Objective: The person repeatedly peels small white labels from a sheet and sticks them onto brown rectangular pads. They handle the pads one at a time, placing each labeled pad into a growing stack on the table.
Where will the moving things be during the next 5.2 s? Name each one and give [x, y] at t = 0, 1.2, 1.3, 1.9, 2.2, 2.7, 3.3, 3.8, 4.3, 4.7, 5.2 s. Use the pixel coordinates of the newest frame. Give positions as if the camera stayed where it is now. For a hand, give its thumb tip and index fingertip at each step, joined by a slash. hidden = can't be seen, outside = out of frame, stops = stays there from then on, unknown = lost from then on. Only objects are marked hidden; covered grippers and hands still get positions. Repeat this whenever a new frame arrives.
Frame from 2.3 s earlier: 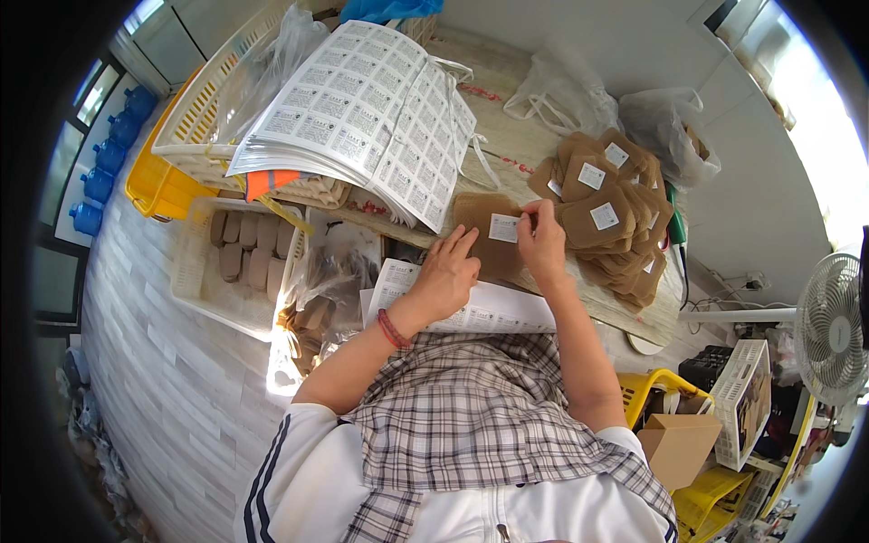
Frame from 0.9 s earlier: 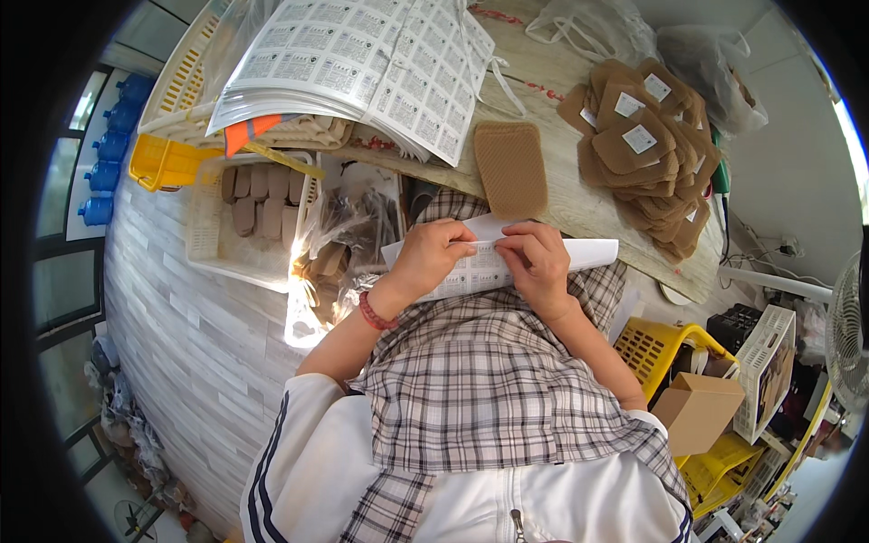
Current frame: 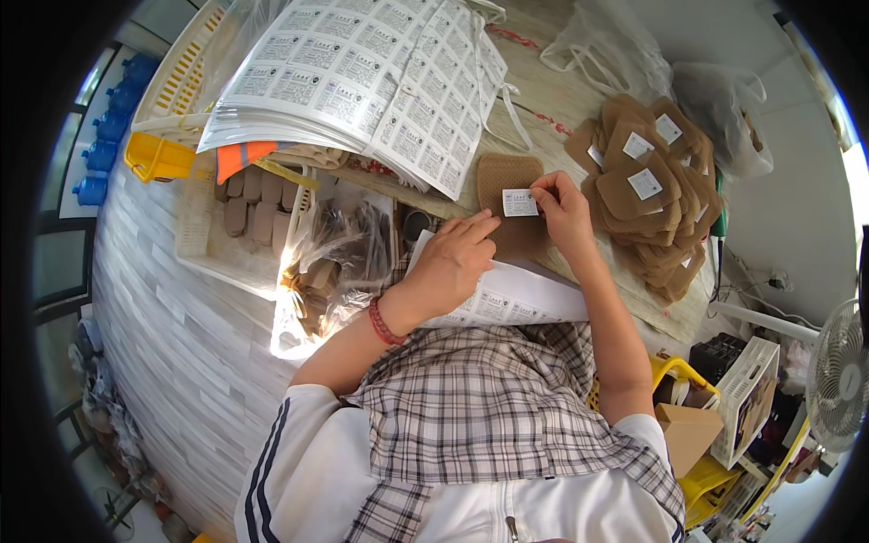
white label sheet: [500, 295] [500, 295] [500, 295] [500, 295] [509, 291] [487, 302] [483, 302] [484, 296] [506, 293] stops
brown rectangular pad: [513, 206] [513, 206] [513, 206] [516, 206] [647, 168] [642, 179] stops
small white label: [520, 202] [514, 205] [514, 206] [522, 198] [658, 168] [647, 173] stops
small white label: hidden hidden hidden hidden hidden [480, 271] [469, 279] [471, 281] [525, 197] [513, 195] [512, 196]
left hand: [489, 264]/[481, 258] [490, 264]/[486, 256] [490, 265]/[485, 256] [490, 259]/[482, 251] [490, 254]/[483, 247] [466, 274]/[467, 261] [461, 278]/[456, 272] [447, 271]/[445, 273] [480, 250]/[478, 248] stops
right hand: [534, 190]/[538, 191] [528, 195]/[532, 172] [530, 194]/[534, 171] [547, 188]/[553, 183] [677, 180]/[686, 175] [498, 279]/[502, 264] [494, 286]/[492, 280] [490, 292]/[496, 291] [541, 189]/[543, 190] [528, 183]/[531, 181] [528, 183]/[531, 181]

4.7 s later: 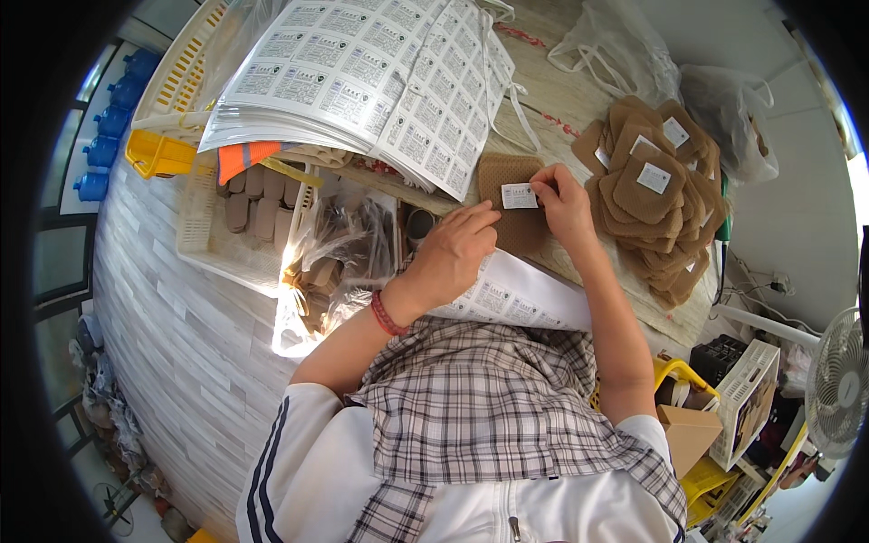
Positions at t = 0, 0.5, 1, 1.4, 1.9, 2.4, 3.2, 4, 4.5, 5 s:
brown rectangular pad: [513, 202] [513, 202] [513, 202] [513, 202] [516, 205] [658, 175] [659, 184] stops
small white label: [519, 195] [518, 196] [517, 199] [516, 198] [518, 195] [672, 172] [668, 178] stops
small white label: hidden hidden hidden hidden hidden hidden [466, 275] [471, 280] [459, 303] [530, 212]
left hand: [486, 247]/[484, 246] [488, 245]/[484, 245] [489, 250]/[485, 247] [489, 249]/[483, 248] [489, 247]/[480, 246] [493, 248]/[487, 247] [459, 272]/[463, 275] [467, 276]/[464, 281] [465, 284]/[467, 280] [485, 258]/[484, 253]
right hand: [534, 184]/[537, 182] [534, 184]/[537, 182] [532, 189]/[536, 184] [536, 186]/[540, 165] [544, 182]/[548, 178] [691, 185]/[705, 180] [488, 288]/[486, 279] [478, 295]/[481, 291] [473, 318]/[475, 317] [547, 203]/[549, 205]

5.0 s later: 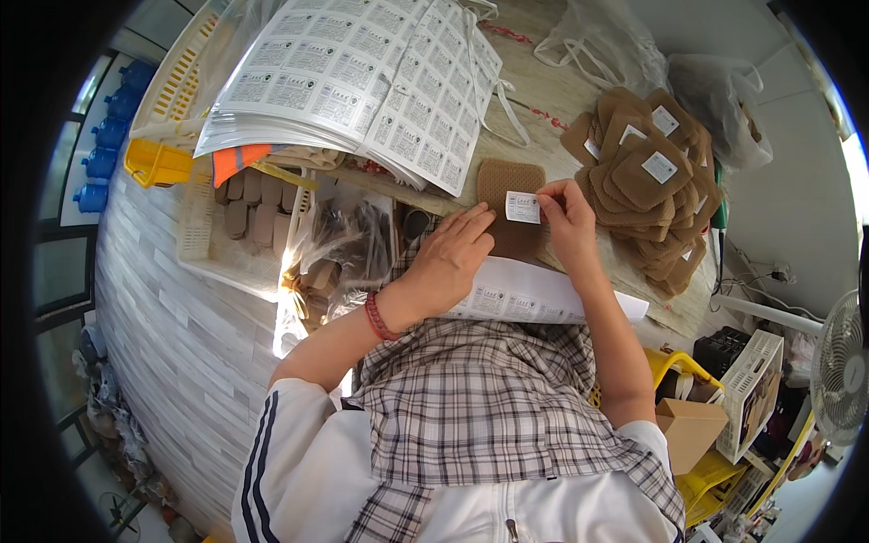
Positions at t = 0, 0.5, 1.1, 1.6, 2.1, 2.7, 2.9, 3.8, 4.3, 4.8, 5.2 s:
white label sheet: [523, 293] [523, 293] [523, 293] [523, 293] [523, 293] [534, 299] [526, 297] [470, 303] [475, 307] [478, 331] [465, 322]
brown rectangular pad: [512, 208] [512, 208] [512, 208] [512, 208] [511, 209] [659, 172] [647, 170] stops
small white label: [523, 206] [517, 206] [516, 205] [514, 204] [513, 201] [668, 166] [654, 164] stops
left hand: [479, 253]/[478, 248] [476, 249]/[482, 241] [478, 249]/[483, 246] [478, 250]/[484, 245] [477, 246]/[473, 246] [477, 249]/[477, 248] [447, 263]/[448, 259] [349, 296]/[327, 271] [361, 305]/[364, 283] [355, 325]/[361, 301] [363, 305]/[368, 300]
right hand: [539, 197]/[541, 198] [534, 194]/[537, 193] [532, 196]/[534, 192] [530, 196]/[534, 183] [536, 188]/[539, 186] [700, 173]/[719, 167] [654, 253]/[667, 239] [572, 318]/[578, 301] [575, 327]/[582, 303] [575, 348]/[587, 332] [556, 334]/[567, 330]

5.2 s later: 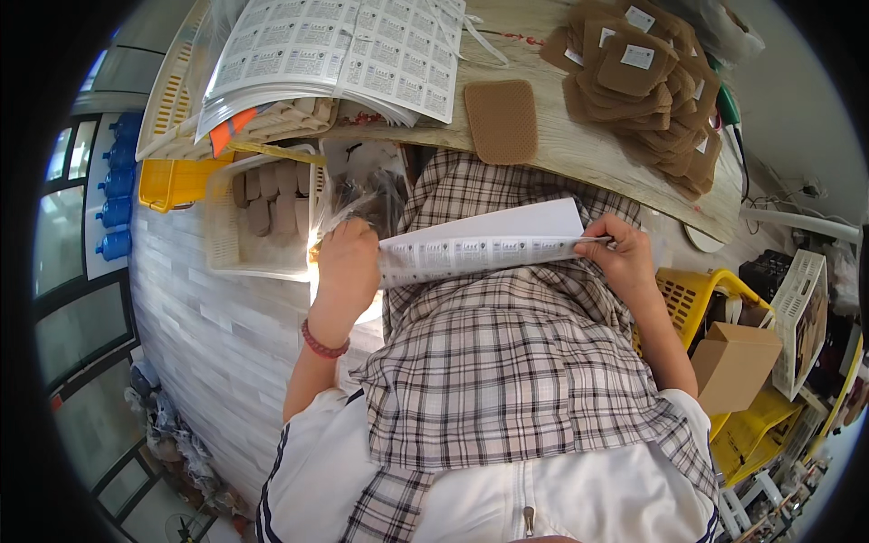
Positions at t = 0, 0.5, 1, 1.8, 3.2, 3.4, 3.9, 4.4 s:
white label sheet: [481, 244] [475, 245] [451, 241] [449, 247] [434, 229] stops
left hand: [378, 249]/[383, 243] [503, 234]/[487, 231] [458, 244]/[446, 239] [375, 275]/[369, 274] [486, 202]/[487, 195] [487, 201]/[486, 195] [484, 198]/[483, 193] [494, 201]/[487, 198]
right hand: [580, 246]/[590, 240] [576, 240]/[584, 229] [528, 236]/[536, 232] [498, 244]/[511, 238] [551, 199]/[544, 187] [551, 200]/[544, 190] [547, 193]/[548, 182] [546, 202]/[546, 197]

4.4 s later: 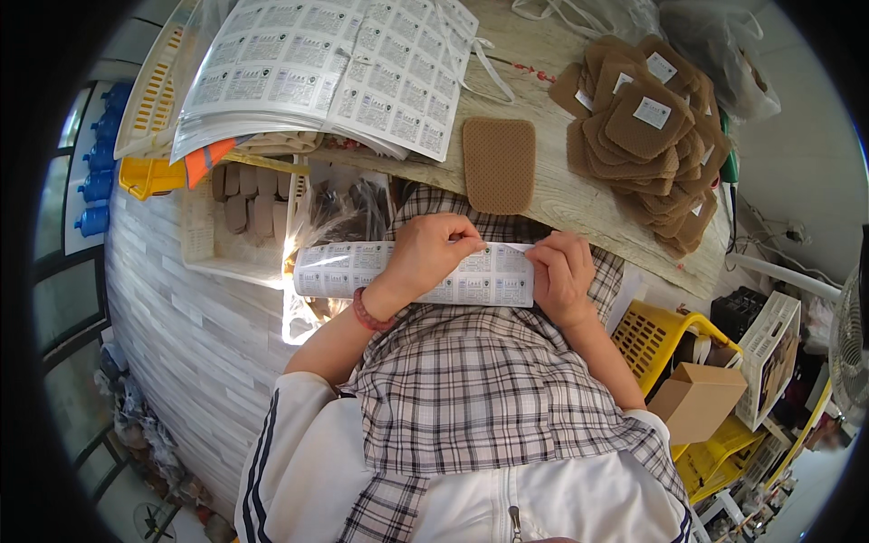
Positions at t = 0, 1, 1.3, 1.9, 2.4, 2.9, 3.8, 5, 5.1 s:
white label sheet: [414, 273] [408, 250] [408, 250] [408, 250] [408, 250] [408, 250] [413, 260] [409, 268] [408, 268]
brown rectangular pad: [498, 166] [498, 166] [498, 166] [498, 166] [498, 166] [502, 165] [651, 142] stops
small white label: [513, 254] [511, 157] [509, 158] [506, 154] [505, 158] [507, 156] [660, 136] stops
left hand: [479, 246]/[472, 241] [491, 222]/[482, 217] [490, 222]/[481, 217] [494, 221]/[485, 215] [491, 219]/[485, 214] [492, 221]/[484, 216] [488, 220]/[481, 219] [488, 230]/[484, 229] [488, 230]/[485, 229]
right hand: [533, 253]/[534, 250] [529, 146]/[530, 145] [528, 146]/[529, 145] [524, 144]/[527, 143] [522, 148]/[523, 130] [526, 142]/[529, 137] [514, 231]/[514, 217] [516, 254]/[513, 246] [516, 251]/[514, 245]

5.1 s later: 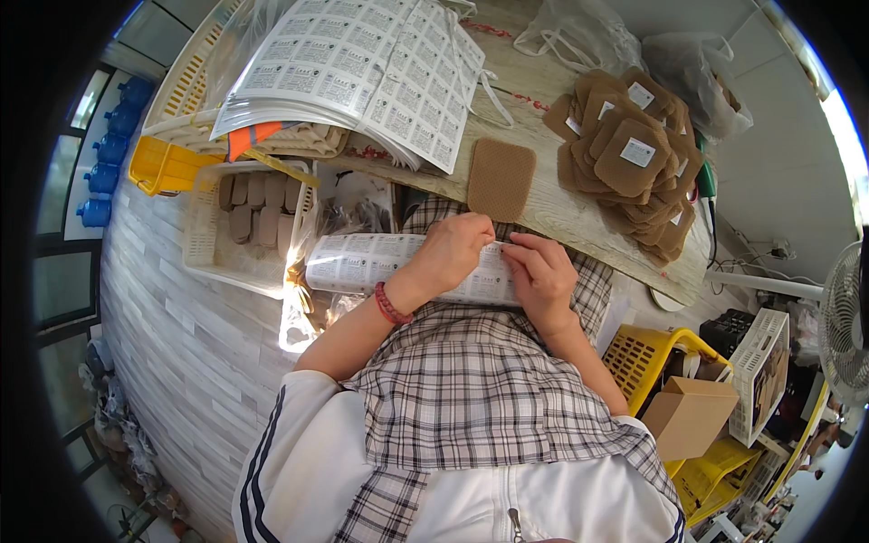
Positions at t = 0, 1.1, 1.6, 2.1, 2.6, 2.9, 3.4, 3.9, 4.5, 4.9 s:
white label sheet: [414, 267] [420, 253] [438, 244] stops
small white label: [498, 252] [504, 239] [551, 206] [567, 130] [507, 179] stops
left hand: [488, 236]/[485, 236] [473, 223]/[470, 225] [479, 219]/[478, 221] stops
right hand: [512, 255]/[511, 248] [523, 238]/[526, 235] [551, 192]/[550, 192] [581, 128]/[585, 128] [523, 169]/[527, 171] [523, 170]/[527, 173] [523, 171]/[527, 174] [522, 173]/[527, 175] [518, 176]/[528, 145] [528, 171]/[532, 161]

